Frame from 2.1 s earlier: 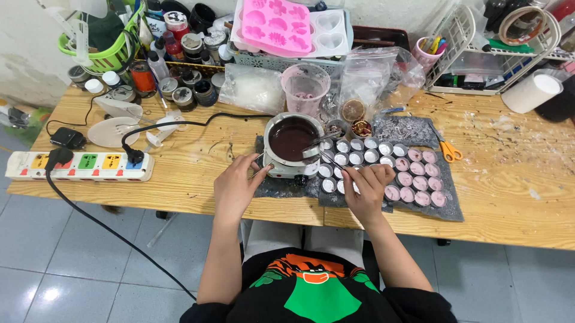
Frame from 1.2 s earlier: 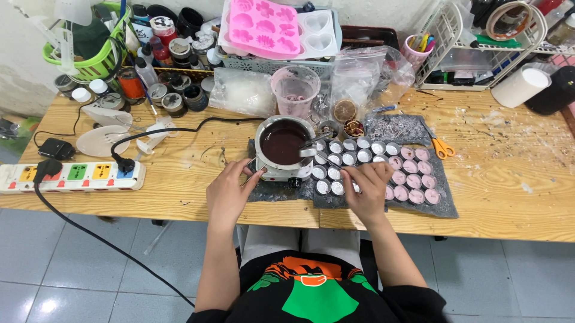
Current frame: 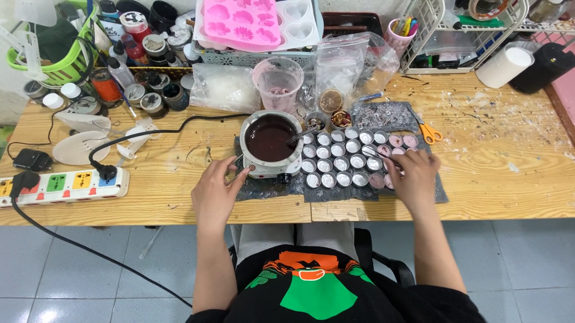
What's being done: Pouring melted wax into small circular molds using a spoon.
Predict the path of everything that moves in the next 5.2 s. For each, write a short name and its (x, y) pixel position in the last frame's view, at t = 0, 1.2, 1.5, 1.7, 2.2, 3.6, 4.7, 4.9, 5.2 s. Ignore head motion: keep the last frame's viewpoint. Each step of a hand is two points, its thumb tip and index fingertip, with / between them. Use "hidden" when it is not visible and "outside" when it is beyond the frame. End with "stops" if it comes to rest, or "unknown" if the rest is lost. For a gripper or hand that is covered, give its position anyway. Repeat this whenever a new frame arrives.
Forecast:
metal spoon: (303, 135) (289, 135) (289, 146) (291, 137) (294, 145) (284, 136) (288, 140) (285, 148) (294, 147)
metal tweezers: (383, 157) (355, 169) stops
right hand: (385, 164)/(391, 160) (297, 139)/(294, 136) (297, 144)/(291, 141) (303, 139)/(299, 138) (306, 145)/(303, 144) (298, 145)/(295, 141) (298, 142)/(294, 139) (291, 148)/(287, 142) (303, 142)/(301, 143)

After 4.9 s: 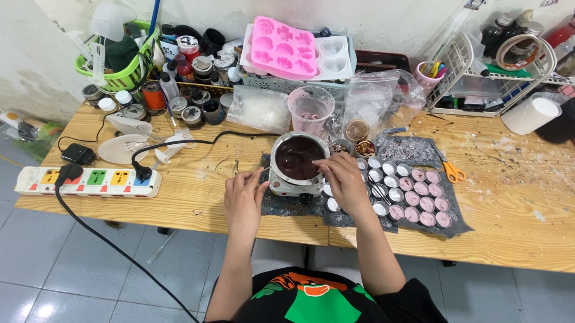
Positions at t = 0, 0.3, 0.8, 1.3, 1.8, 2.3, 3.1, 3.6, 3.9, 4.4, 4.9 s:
metal spoon: (313, 167) (322, 167) (319, 165) (304, 159) (310, 161) (314, 158) (319, 169) (323, 152) (322, 162) (320, 166) (325, 159)
right hand: (320, 168)/(317, 162) (332, 164)/(330, 164) (332, 164)/(328, 165) (316, 173)/(313, 165) (322, 167)/(319, 159) (325, 169)/(320, 160) (329, 162)/(324, 161) (352, 150)/(342, 148) (333, 160)/(328, 158) (347, 156)/(336, 159) (352, 156)/(343, 155)

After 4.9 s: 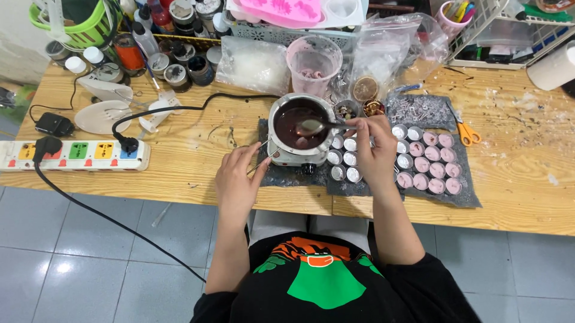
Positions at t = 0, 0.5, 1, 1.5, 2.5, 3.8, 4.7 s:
metal spoon: (329, 126) (328, 137) (328, 118) (330, 137) (326, 145) (320, 141) (326, 138)
left hand: (269, 161)/(258, 145) (274, 156)/(262, 142) (275, 156)/(262, 144) (277, 161)/(265, 149) (281, 167)/(265, 153) stops
right hand: (360, 122)/(350, 121) (345, 127)/(337, 130) (367, 110)/(354, 112) (347, 128)/(339, 131) (343, 139)/(335, 141) (358, 133)/(345, 136) (372, 129)/(357, 132)

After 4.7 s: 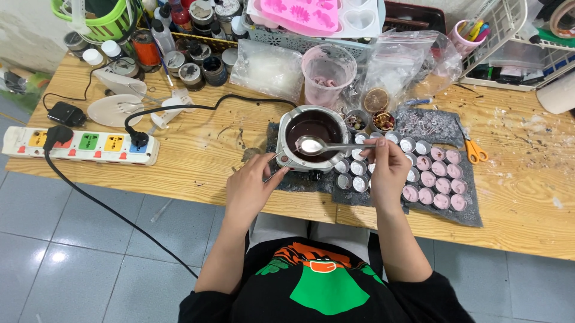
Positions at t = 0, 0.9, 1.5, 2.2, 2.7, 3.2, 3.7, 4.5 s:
metal spoon: (334, 146) (332, 145) (335, 140) (337, 131) (335, 147) (332, 160) (333, 162) (383, 149)
right hand: (381, 140)/(366, 142) (361, 133)/(349, 136) (382, 128)/(368, 131) (369, 114)/(359, 117) (380, 134)/(366, 138) (373, 176)/(364, 174) (369, 188)/(362, 181) (433, 165)/(420, 160)

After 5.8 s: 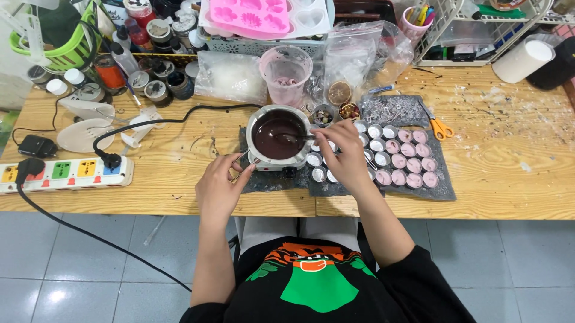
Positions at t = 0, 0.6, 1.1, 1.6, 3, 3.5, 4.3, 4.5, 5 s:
metal tweezers: (371, 162) (361, 152) (417, 150) (401, 164) (291, 147) (315, 128) (288, 124) (293, 122) (353, 99)
pink wax tealight cup: (384, 177) (384, 177) (384, 177) (384, 177) (274, 151) (250, 147) stops
right hand: (317, 136)/(313, 130) (360, 162)/(368, 157) (413, 153)/(415, 150) (402, 159)/(408, 159) (294, 145)/(299, 140) (320, 132)/(323, 123) (298, 126)/(297, 118) (305, 119)/(305, 111) (358, 104)/(362, 95)

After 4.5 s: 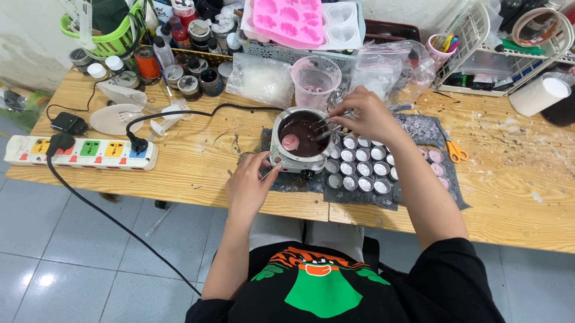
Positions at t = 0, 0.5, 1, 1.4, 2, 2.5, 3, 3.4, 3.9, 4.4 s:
metal spoon: (327, 133) (327, 133) (327, 133) (331, 134) (335, 125) (326, 125) (323, 128) (311, 122) (313, 126) (307, 125)
metal tweezers: (325, 122) (386, 106) (365, 156) (364, 159) (363, 164) stops
left hand: (279, 169)/(269, 154) (280, 169)/(269, 154) (277, 168)/(264, 155) (266, 164)/(247, 150) (254, 147)/(256, 144) stops
right hand: (331, 123)/(333, 116) (385, 114)/(389, 106) (366, 167)/(374, 168) (341, 132)/(341, 121) (371, 111)/(359, 116) (339, 123)/(334, 120) (331, 125)/(329, 123) (328, 129)/(325, 125) (328, 124)/(325, 121) (319, 136)/(316, 128)

